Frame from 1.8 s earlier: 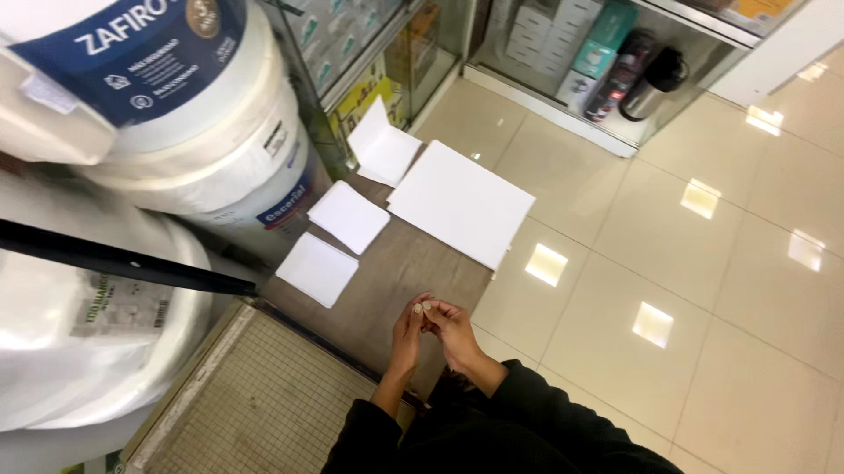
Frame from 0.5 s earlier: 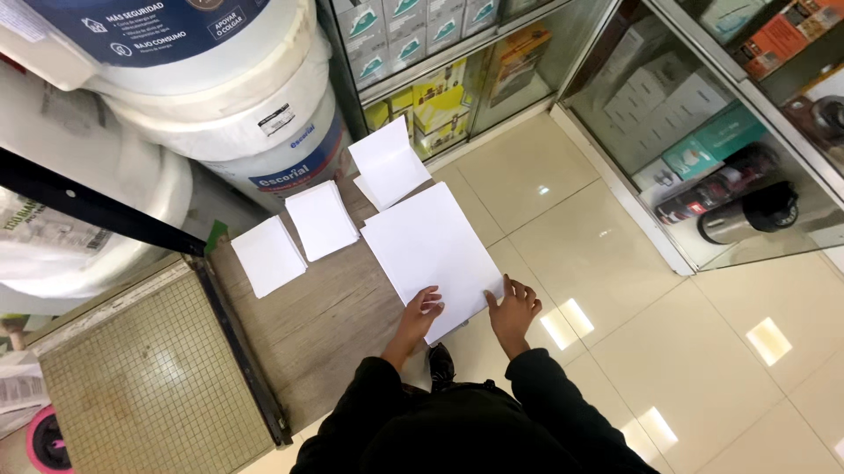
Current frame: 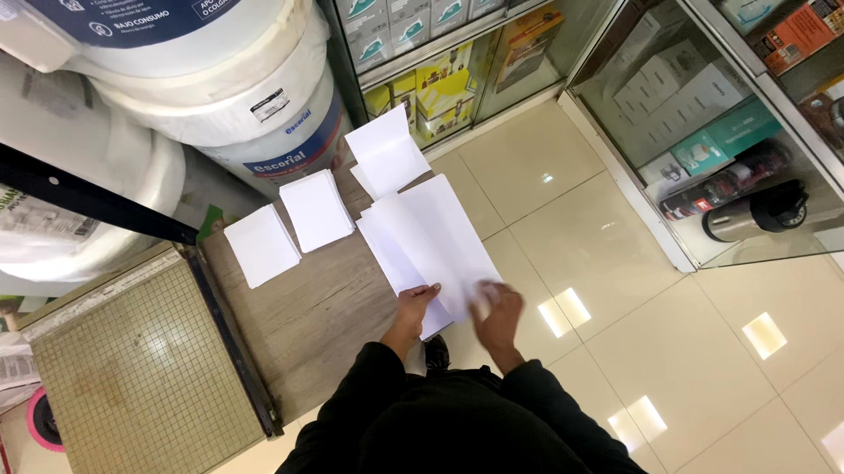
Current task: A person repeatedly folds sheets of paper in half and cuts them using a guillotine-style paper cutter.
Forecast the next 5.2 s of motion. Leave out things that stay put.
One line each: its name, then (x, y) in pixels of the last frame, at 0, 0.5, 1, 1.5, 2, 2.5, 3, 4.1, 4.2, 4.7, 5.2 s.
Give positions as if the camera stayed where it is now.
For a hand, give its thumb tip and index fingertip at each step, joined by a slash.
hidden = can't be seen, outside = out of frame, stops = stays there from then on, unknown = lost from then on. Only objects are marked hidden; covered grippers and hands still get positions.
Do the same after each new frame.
first batch of white paper sheets: (425, 253) (421, 254) (426, 257) (425, 255) (423, 252) (426, 251) (427, 250) (418, 247) (423, 250) (422, 256) (448, 241)
left hand: (443, 283)/(437, 286) (445, 284)/(440, 288) (451, 282)/(443, 285) (461, 284)/(451, 282) (459, 288)/(452, 287) (459, 285)/(452, 287) (460, 284)/(452, 285) (458, 281)/(453, 279) (458, 283)/(453, 280) (436, 267)/(416, 256) (389, 249)/(381, 235)
right hand: (460, 300)/(472, 288) (493, 287)/(491, 282) (496, 289)/(495, 292) (479, 296)/(478, 301) (490, 292)/(504, 281) (501, 290)/(504, 293) (509, 284)/(508, 293) (465, 306)/(467, 304) (462, 306)/(474, 294) (486, 282)/(480, 268) (507, 253)/(525, 220)

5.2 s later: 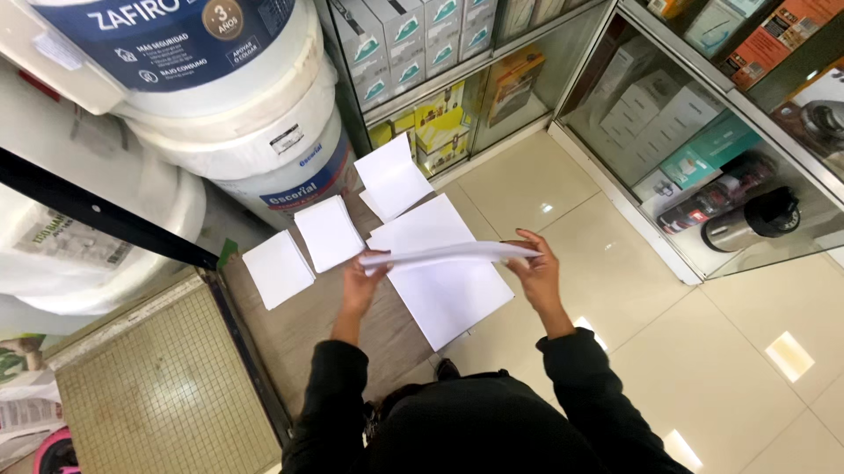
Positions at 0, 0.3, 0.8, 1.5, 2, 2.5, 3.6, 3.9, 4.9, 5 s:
first batch of white paper sheets: (448, 254) (442, 245) (443, 251) (370, 276) (178, 393) (193, 372) (240, 321) stops
left hand: (393, 267)/(385, 255) (387, 271)/(384, 260) (388, 275)/(384, 262) (308, 313)/(291, 299) (118, 467)/(97, 452) (133, 422)/(119, 404) (174, 367)/(163, 352) (176, 367)/(157, 348) (180, 391)/(159, 339) (180, 391)/(159, 339)
right hand: (504, 261)/(517, 229) (494, 260)/(497, 242) (485, 269)/(492, 254) (419, 278)/(422, 256) (261, 354)/(270, 318) (255, 343)/(266, 328) (304, 297)/(303, 275) stops

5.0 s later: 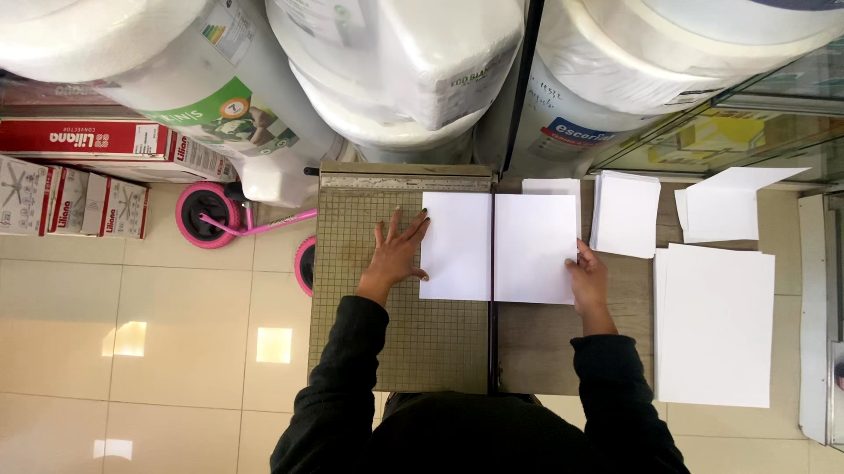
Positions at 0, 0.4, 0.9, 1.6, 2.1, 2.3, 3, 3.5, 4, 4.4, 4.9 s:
first batch of white paper sheets: (498, 248) (498, 247) (496, 249) (495, 253) (493, 259) (489, 260) (475, 263) (490, 258) (487, 262) (465, 254) (480, 253)
black guillotine blade arm: (520, 86) (520, 86) (520, 86) (520, 86) (520, 86) (520, 86) (504, 335) (494, 322) (509, 358) (514, 75) (523, 26)
right hand: (566, 261)/(576, 239) (564, 261)/(575, 238) (564, 262)/(574, 237) (635, 328)/(642, 316) (652, 218)/(653, 214) outside (494, 457)/(508, 453) (488, 467)/(507, 452) outside outside (532, 198)/(544, 189)

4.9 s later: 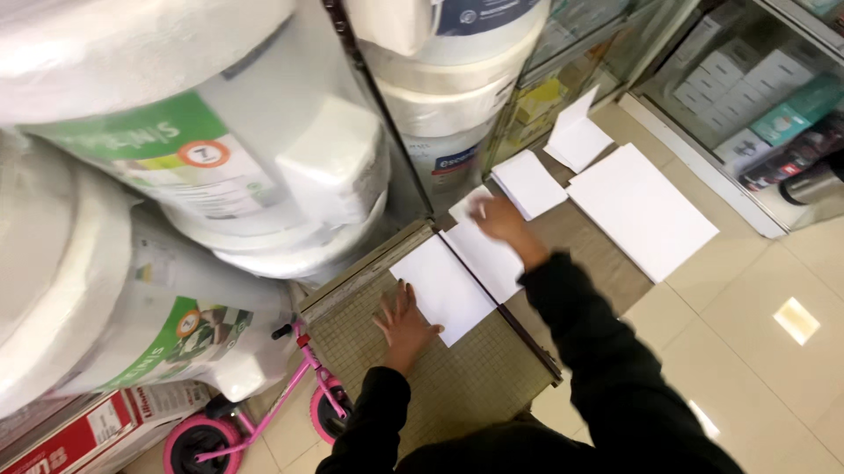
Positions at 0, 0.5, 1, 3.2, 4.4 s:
first batch of white paper sheets: (462, 276) (487, 257) (498, 261) (581, 285) (581, 285)
left hand: (445, 329)/(409, 286) (485, 288)/(453, 259) (544, 284)/(497, 271) (687, 336)/(685, 325) (690, 355)/(686, 344)
right hand: (466, 210)/(468, 200) (518, 268)/(522, 261) (529, 258)/(536, 248) outside outside

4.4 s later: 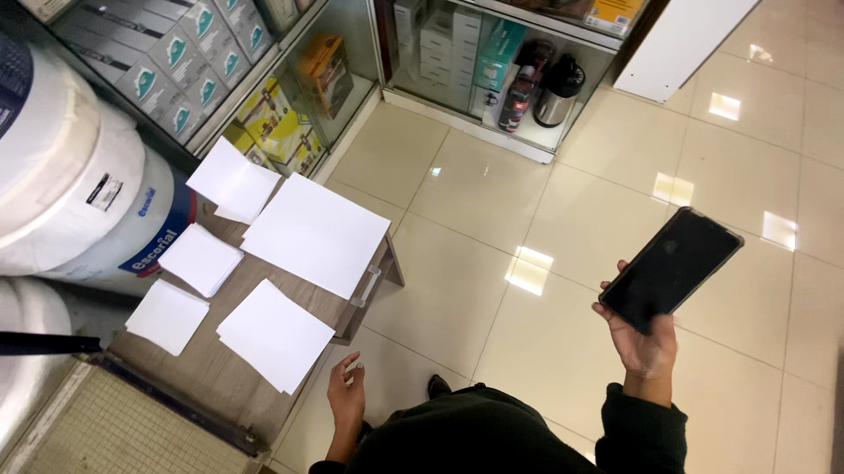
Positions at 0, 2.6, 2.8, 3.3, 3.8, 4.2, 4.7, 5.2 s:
left hand: (358, 366)/(359, 355) (245, 397)/(238, 386) (261, 389)/(242, 385) (309, 387)/(258, 365) (293, 363)/(242, 353) (312, 308)/(296, 296) (331, 239)/(331, 239) (339, 240)/(340, 246)
right hand: (656, 320)/(642, 264) (467, 379)/(463, 370) (445, 360)/(441, 352) (323, 365)/(308, 331) (311, 357)/(300, 320) (361, 246)/(376, 213) (364, 246)/(353, 232) (340, 243)/(334, 224)

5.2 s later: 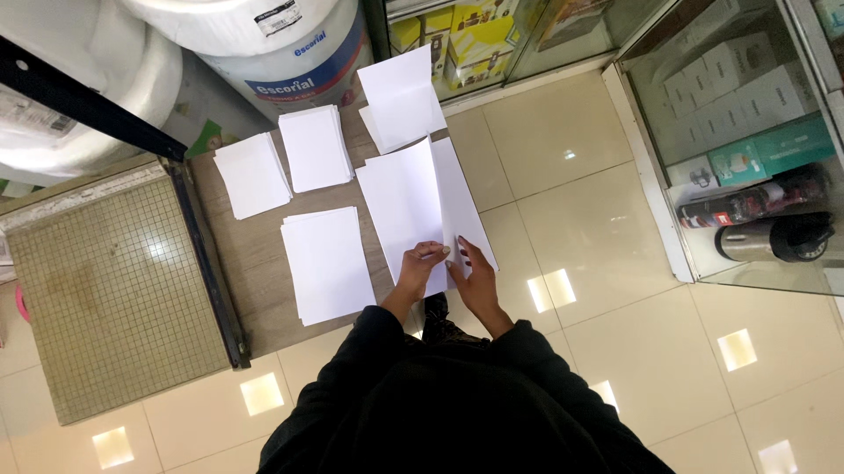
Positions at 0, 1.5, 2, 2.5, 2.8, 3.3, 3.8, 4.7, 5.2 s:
second batch of white paper sheets: (411, 217) (412, 213) (421, 206) (260, 210) (135, 248) (90, 260) (88, 250) (100, 335) (180, 258)
left hand: (450, 248)/(446, 248) (454, 253)/(450, 250) (414, 255)/(397, 237) (200, 286)/(130, 252) (30, 320)/(12, 306) (24, 332)/(18, 312) (47, 321)/(44, 306) (7, 387)/(2, 375) (94, 315)/(90, 305)
right hand: (450, 263)/(460, 238) (452, 267)/(458, 263) (459, 222)/(464, 208) (320, 251)/(317, 236) (176, 261)/(175, 244) (129, 292)/(119, 270) (145, 283)/(156, 251) (160, 315)/(180, 282) (237, 259)/(261, 239)

